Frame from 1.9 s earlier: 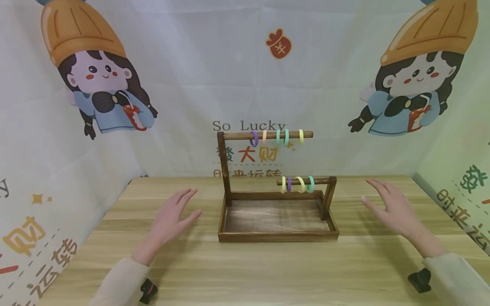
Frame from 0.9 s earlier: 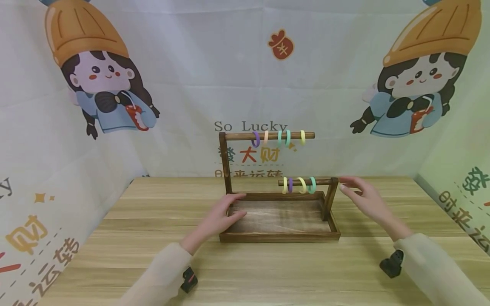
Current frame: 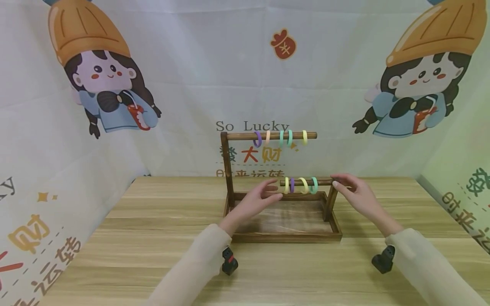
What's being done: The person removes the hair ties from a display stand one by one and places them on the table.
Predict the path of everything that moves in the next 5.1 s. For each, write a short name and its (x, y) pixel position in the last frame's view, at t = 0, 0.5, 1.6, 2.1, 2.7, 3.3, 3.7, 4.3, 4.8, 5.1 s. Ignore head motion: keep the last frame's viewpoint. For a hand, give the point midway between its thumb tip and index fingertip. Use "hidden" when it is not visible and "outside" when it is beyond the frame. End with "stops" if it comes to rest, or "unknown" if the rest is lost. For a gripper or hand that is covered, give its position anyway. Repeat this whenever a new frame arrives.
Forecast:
yellow hair tie: (287, 184) (287, 184) (286, 182) (276, 183) (262, 190) (247, 203) (239, 209) (231, 220) (224, 227) (222, 231)
left hand: (271, 184) (278, 179) (280, 178) (272, 180) (258, 187) (245, 198) (238, 205) (231, 214) (227, 221) (225, 225)

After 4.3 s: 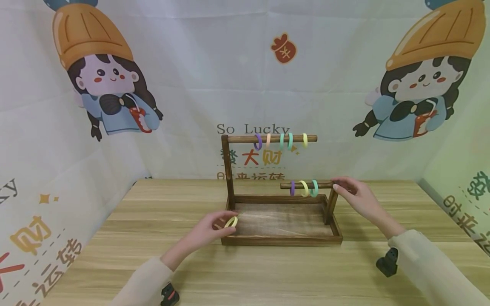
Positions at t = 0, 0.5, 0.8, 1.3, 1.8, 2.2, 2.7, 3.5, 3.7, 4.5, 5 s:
yellow hair tie: (231, 223) (225, 230) (222, 234) (213, 240) (198, 245) (190, 246) (187, 252) (187, 253) stops
left hand: (232, 217) (227, 223) (225, 228) (217, 233) (204, 237) (195, 239) (193, 246) (192, 247) (194, 245) (228, 226) (246, 216)

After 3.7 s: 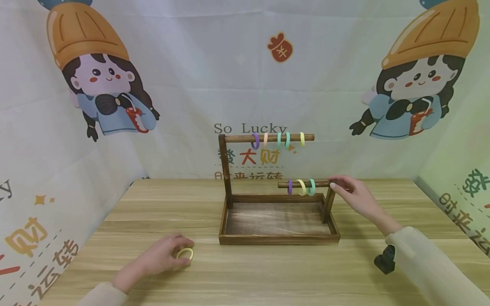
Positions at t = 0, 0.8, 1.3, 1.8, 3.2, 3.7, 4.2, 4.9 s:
purple hair tie: (290, 187) (290, 187) (290, 187) (290, 187) (290, 187) (290, 186) (291, 185) (281, 184)
left hand: (192, 245) (226, 225) (244, 216) (252, 206) (280, 183) (283, 181) (284, 183) (275, 182)

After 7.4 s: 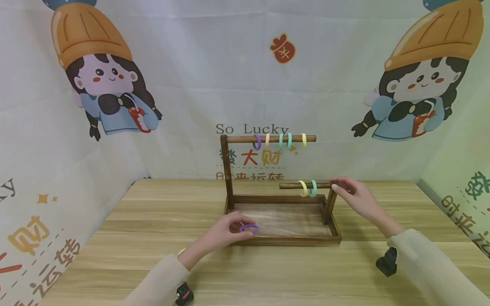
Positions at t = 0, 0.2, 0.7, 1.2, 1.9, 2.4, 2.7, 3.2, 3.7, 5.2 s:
purple hair tie: (249, 229) (246, 235) (234, 248) (220, 254) (215, 256) stops
left hand: (247, 224) (244, 229) (233, 242) (221, 248) (217, 250) (221, 243) (231, 234) (249, 219) (262, 202) (292, 183)

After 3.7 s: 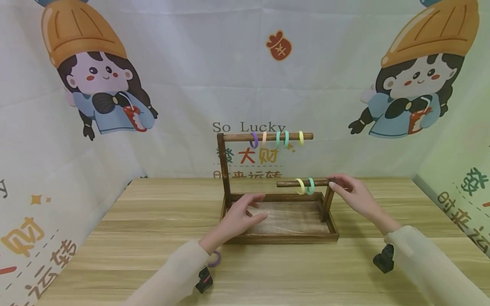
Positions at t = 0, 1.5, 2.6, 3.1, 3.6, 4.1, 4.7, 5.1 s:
yellow hair tie: (301, 186) (301, 186) (294, 183) (289, 182) (279, 181) (272, 186) (270, 198) (268, 206)
left hand: (259, 201) (290, 181) (286, 180) (282, 180) (273, 179) (267, 181) (264, 194) (264, 202)

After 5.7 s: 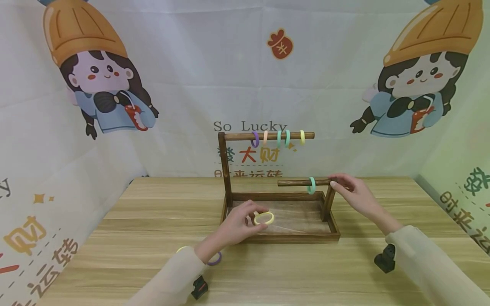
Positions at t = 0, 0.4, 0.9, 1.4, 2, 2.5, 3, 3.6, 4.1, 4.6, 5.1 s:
yellow hair tie: (264, 218) (260, 229) (254, 243) (248, 255) (243, 259) stops
left hand: (261, 214) (257, 224) (251, 237) (246, 248) (242, 252) (240, 251) (252, 237) (270, 213) (283, 193) (294, 183) (300, 180)

